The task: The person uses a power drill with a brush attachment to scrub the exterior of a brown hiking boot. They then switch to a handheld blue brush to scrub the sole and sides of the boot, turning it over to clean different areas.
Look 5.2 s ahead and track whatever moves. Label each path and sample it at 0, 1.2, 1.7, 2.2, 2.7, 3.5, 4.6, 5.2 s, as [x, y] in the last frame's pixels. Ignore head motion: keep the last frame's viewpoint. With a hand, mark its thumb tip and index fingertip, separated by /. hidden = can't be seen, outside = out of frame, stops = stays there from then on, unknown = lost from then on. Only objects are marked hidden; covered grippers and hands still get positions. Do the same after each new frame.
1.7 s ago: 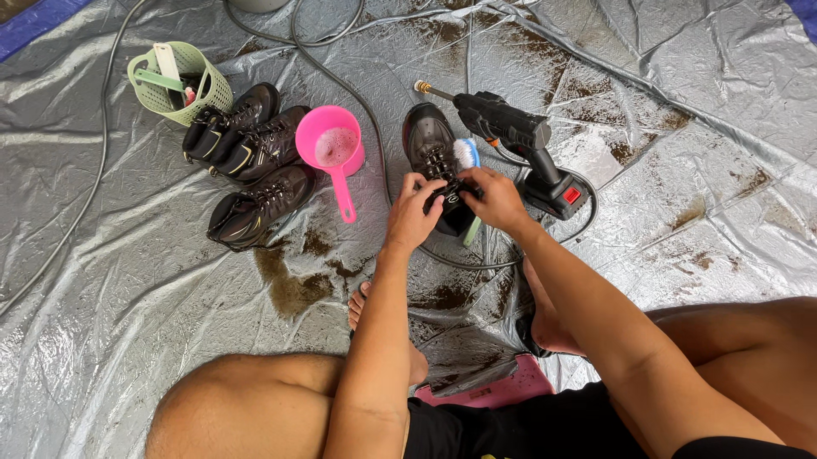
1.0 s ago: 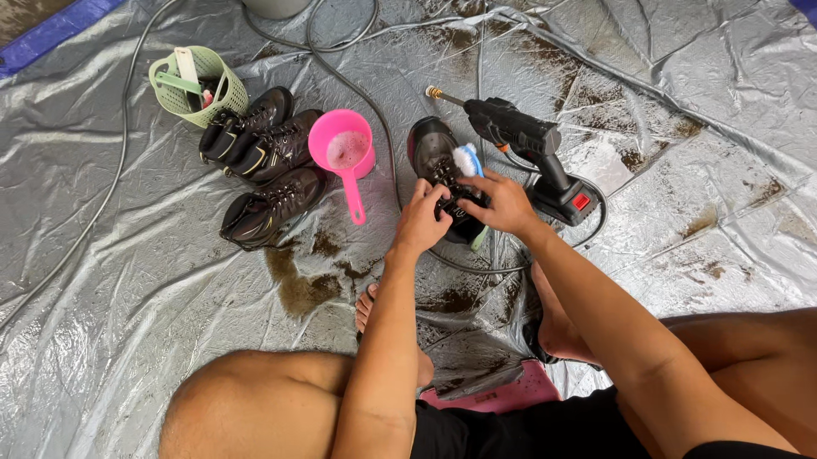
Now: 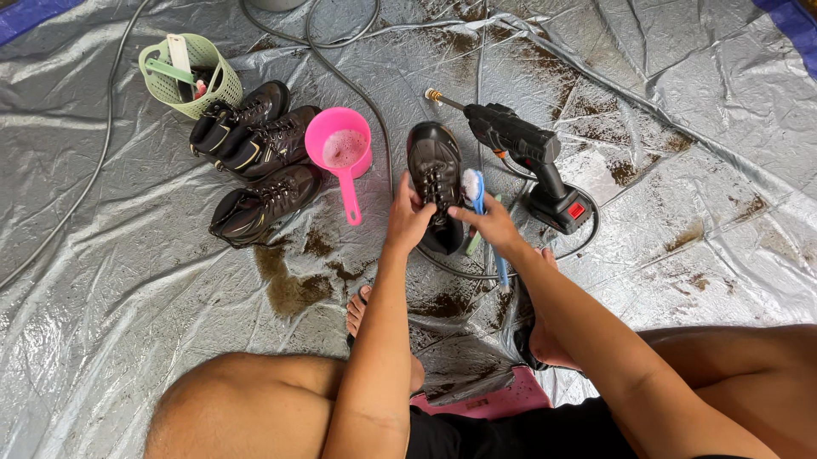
dark brown hiking boot: [435, 185] [443, 199] [433, 193] [434, 192] [433, 201] [436, 203] [457, 175] [477, 195]
blue scrub brush with white bristles: [486, 223] [489, 175] [478, 166] [481, 163] [472, 170] [493, 155] [537, 73] [551, 87]
left hand: [431, 210]/[406, 173] [440, 191]/[436, 156] [393, 141]/[414, 120] [404, 140]/[420, 130] [443, 184]/[427, 144] [441, 181]/[421, 145] [475, 127]/[448, 85] [491, 142]/[463, 103]
right hand: [447, 213]/[461, 197] [440, 186]/[455, 157] [427, 175]/[444, 144] [432, 170]/[446, 144] [443, 183]/[460, 177] [452, 162]/[468, 151] [474, 94]/[495, 72] [491, 104]/[502, 92]

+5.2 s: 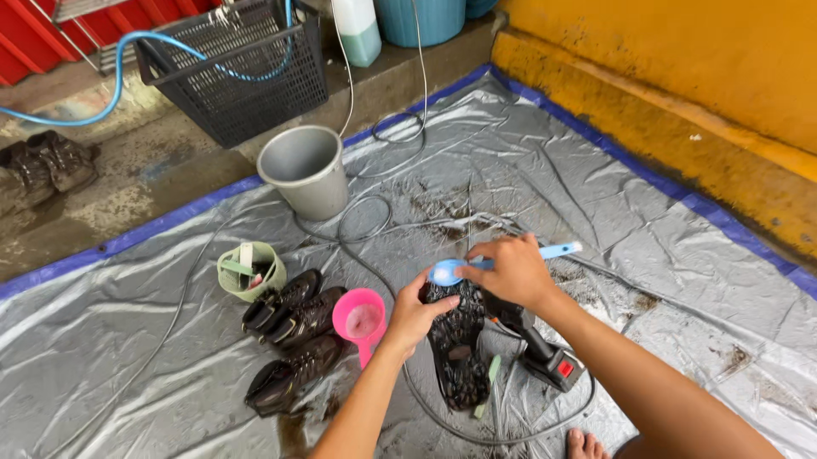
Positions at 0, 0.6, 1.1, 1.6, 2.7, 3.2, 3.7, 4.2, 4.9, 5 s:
dark brown hiking boot: [457, 339] [447, 290] [444, 294] [452, 295] [444, 290] [450, 274] [446, 273] [436, 279] [431, 274] [428, 269]
blue scrub brush with white bristles: [500, 260] [504, 219] [508, 219] [514, 212] [497, 228] [509, 209] [475, 206] [477, 241] [480, 240] [481, 228]
left hand: [462, 298]/[441, 266] [451, 258]/[424, 223] [450, 262]/[426, 223] [459, 261]/[434, 220] [449, 264]/[420, 213] [463, 283]/[420, 230] [456, 272]/[423, 236] [442, 274]/[397, 218] [440, 269]/[397, 212] [436, 262]/[394, 209]
right hand: [458, 273]/[467, 262] [453, 239]/[467, 202] [456, 236]/[475, 194] [458, 227]/[482, 185] [457, 248]/[455, 236] [472, 225]/[469, 219] [463, 220]/[463, 184] [437, 267]/[432, 255] [442, 250]/[432, 249] [447, 236]/[432, 232]

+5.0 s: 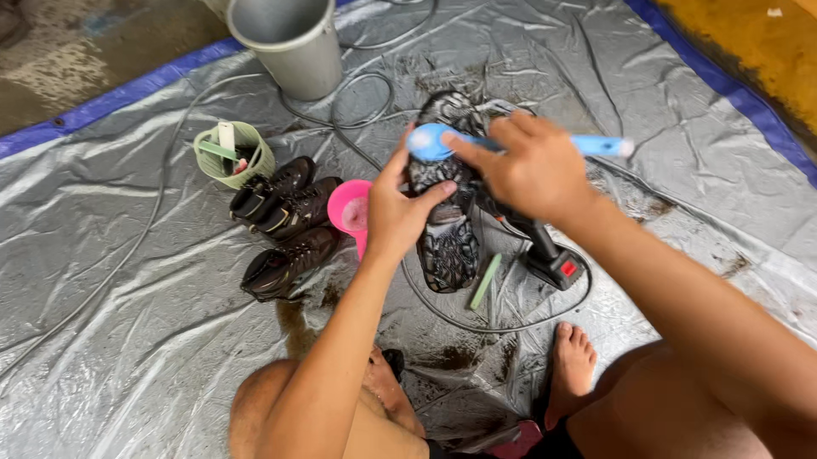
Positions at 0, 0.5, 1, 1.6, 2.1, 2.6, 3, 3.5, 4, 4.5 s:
dark brown hiking boot: [447, 194] [446, 191] [447, 191] [436, 187] [444, 197] [433, 195] [436, 183] [440, 195] [438, 194] [430, 170]
blue scrub brush with white bristles: [513, 145] [499, 160] [519, 151] [539, 145] [542, 147] [545, 151] [532, 164] [551, 152] [553, 143] [523, 170]
left hand: [456, 185]/[412, 124] [449, 178]/[403, 115] [453, 185]/[412, 123] [441, 174]/[394, 118] [446, 182]/[403, 138] [437, 178]/[394, 136] [437, 164]/[394, 125] [441, 176]/[397, 135] [435, 175]/[396, 133] [424, 151]/[386, 115]
right hand: [474, 154]/[456, 149] [449, 173]/[449, 168] [491, 155]/[465, 154] [502, 148]/[495, 149] [511, 152]/[496, 150] [519, 162]/[497, 166] [497, 180]/[484, 186] [513, 162]/[502, 166] [526, 149]/[505, 149] [485, 181]/[492, 176]

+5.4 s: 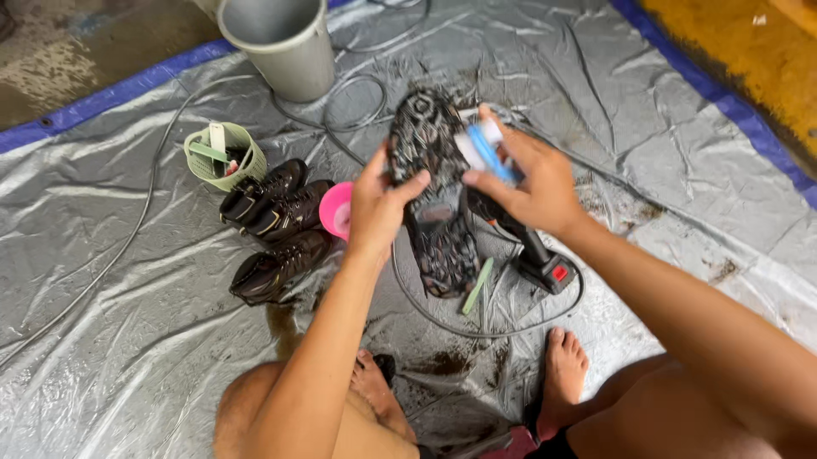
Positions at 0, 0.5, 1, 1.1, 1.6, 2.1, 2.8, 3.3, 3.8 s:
dark brown hiking boot: [434, 193] [464, 156] [472, 152] [474, 151] [465, 154] [452, 164] [458, 168] [458, 164] [448, 151]
blue scrub brush with white bristles: [500, 163] [521, 130] [538, 118] [543, 117] [541, 110] [526, 140] [527, 144] [530, 149] [536, 170]
left hand: [431, 169]/[391, 129] [487, 238]/[414, 156] [472, 248]/[413, 178] [477, 247]/[413, 184] [457, 243]/[411, 186] [448, 243]/[401, 187] [449, 243]/[410, 182] [448, 241]/[410, 178] [444, 233]/[399, 174]
right hand: [468, 178]/[482, 114] [477, 122]/[492, 113] [498, 103]/[509, 103] [501, 99]/[511, 105] [489, 119]/[533, 73] [471, 145]/[493, 150] [489, 143]/[470, 147] [481, 153]/[488, 150] [502, 175]/[482, 179]

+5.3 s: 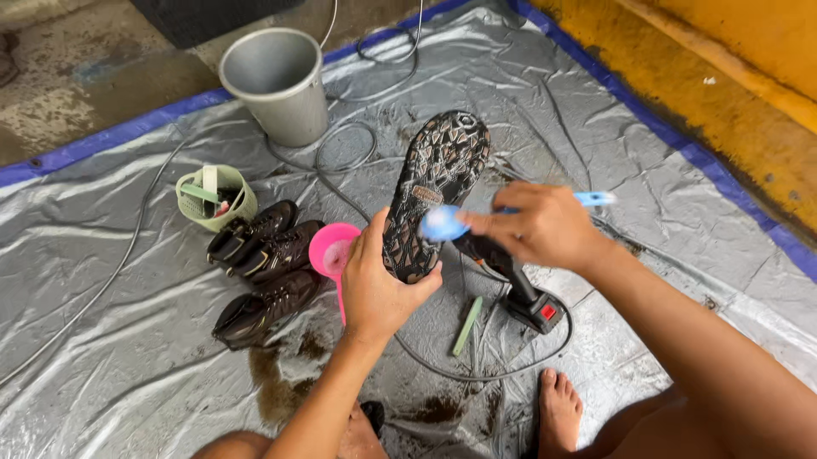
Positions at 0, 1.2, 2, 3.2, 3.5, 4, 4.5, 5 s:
dark brown hiking boot: [431, 191] [443, 200] [447, 208] [454, 207] [452, 206] [457, 209] [461, 211] [460, 226]
blue scrub brush with white bristles: [511, 212] [511, 226] [511, 234] [513, 222] [505, 215] [501, 214] [500, 229] [505, 238]
left hand: [433, 266]/[388, 208] [441, 271]/[398, 215] [441, 282]/[402, 219] [446, 277]/[406, 213] [450, 275]/[409, 212] [452, 283]/[381, 190] [453, 281]/[386, 181] [454, 292]/[402, 186]
right hand: [480, 228]/[468, 228] [478, 248]/[464, 246] [479, 257]/[464, 255] [486, 244]/[475, 238] [469, 232]/[457, 226] [466, 228]/[450, 223] [458, 248]/[456, 249] [474, 261]/[456, 256]

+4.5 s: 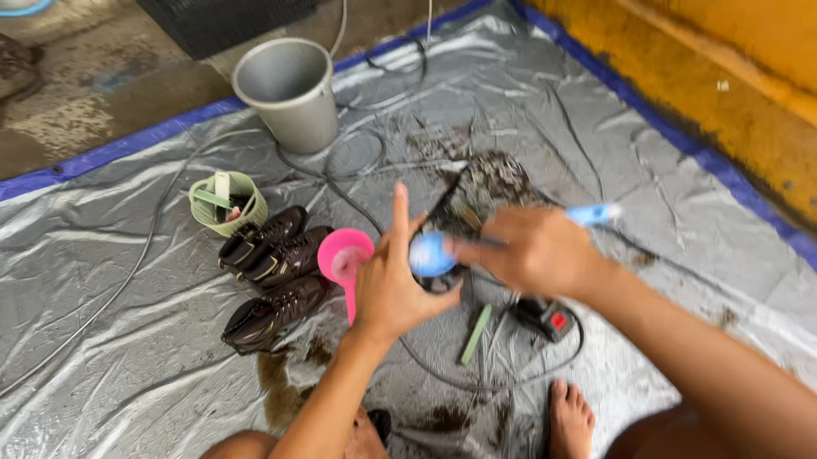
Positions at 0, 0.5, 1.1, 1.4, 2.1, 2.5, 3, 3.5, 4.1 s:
dark brown hiking boot: [468, 217] [468, 231] [459, 238] [459, 234] [446, 230] [443, 227] [443, 230] [449, 245] [458, 245]
blue scrub brush with white bristles: [508, 235] [513, 244] [512, 228] [506, 259] [519, 236] [531, 228] [528, 230] [514, 243] [509, 240]
left hand: [460, 286]/[395, 186] [461, 297]/[410, 190] [459, 295]/[394, 189] [456, 287]/[394, 180] [448, 284]/[379, 178] [447, 279]/[374, 174] [446, 280]/[373, 176] [453, 295]/[396, 184] [460, 301]/[411, 186]
right hand: [465, 253]/[463, 254] [481, 266]/[464, 261] [485, 246]/[468, 239] [480, 264]/[459, 262] [488, 261]/[473, 253] [503, 248]/[488, 241] [500, 249]/[479, 244] [490, 271]/[463, 261] [479, 257]/[464, 252]

